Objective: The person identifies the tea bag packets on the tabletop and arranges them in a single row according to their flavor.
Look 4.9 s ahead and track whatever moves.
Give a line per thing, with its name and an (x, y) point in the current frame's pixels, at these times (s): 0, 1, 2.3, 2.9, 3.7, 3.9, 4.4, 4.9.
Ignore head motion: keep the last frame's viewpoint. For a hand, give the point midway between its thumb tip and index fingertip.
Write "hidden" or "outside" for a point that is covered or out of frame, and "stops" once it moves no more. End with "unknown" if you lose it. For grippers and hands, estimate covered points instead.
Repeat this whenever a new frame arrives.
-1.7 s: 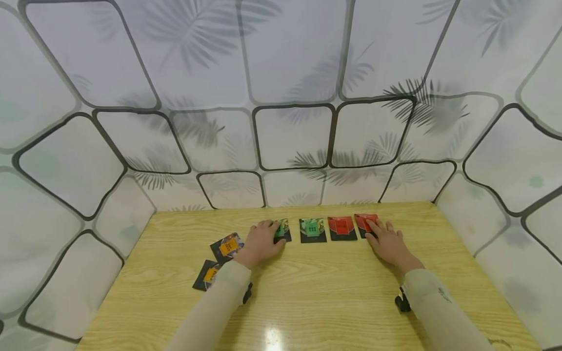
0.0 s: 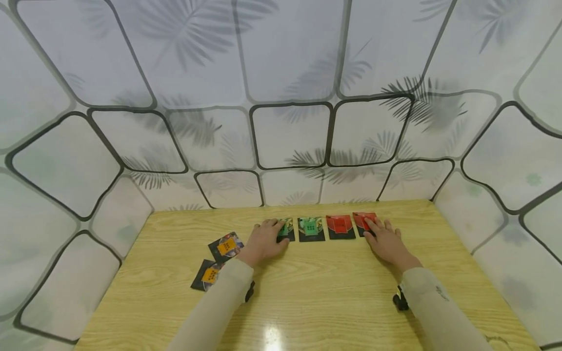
left hand: (287, 229) (266, 228) (226, 243) (223, 244) (228, 243) (229, 242) (232, 240) (234, 240)

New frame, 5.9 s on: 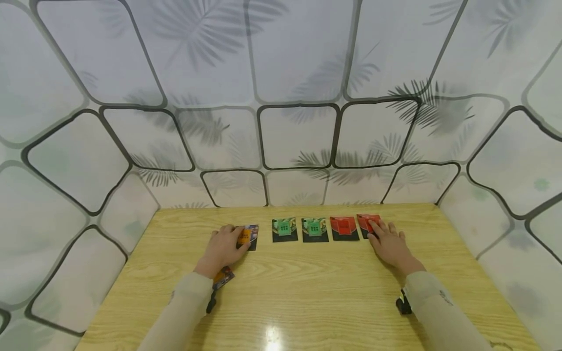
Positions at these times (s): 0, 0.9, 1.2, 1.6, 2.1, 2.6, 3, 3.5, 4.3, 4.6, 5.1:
left hand: (247, 234) (252, 231) (252, 232) (252, 232) (252, 231) (254, 231) (244, 231) (231, 241) (222, 265) stops

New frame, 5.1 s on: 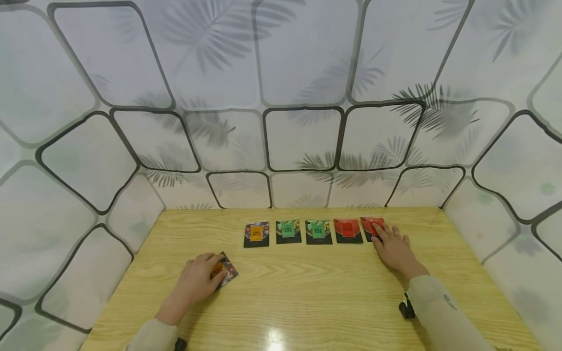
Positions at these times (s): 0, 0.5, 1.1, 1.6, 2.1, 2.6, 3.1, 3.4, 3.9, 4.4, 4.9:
orange and purple tea bag packet: (220, 270) (220, 268) (220, 266) (220, 263) (220, 262) (222, 261) (223, 259) (224, 257) (224, 254) (227, 252) (228, 250)
left hand: (226, 264) (224, 262) (221, 262) (221, 261) (223, 259) (224, 259) (225, 256) (227, 254) (228, 250) (224, 249) (220, 252)

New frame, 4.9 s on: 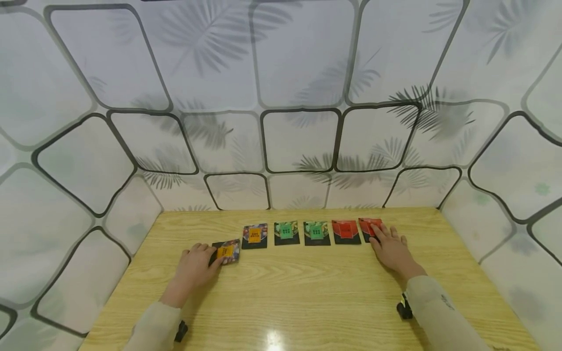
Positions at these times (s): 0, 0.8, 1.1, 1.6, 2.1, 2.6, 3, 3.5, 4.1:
orange and purple tea bag packet: (226, 252) (226, 248) (226, 248) (226, 246) (226, 244) (227, 242) stops
left hand: (219, 254) (218, 256) (224, 250) (227, 247) (228, 245) (229, 242) stops

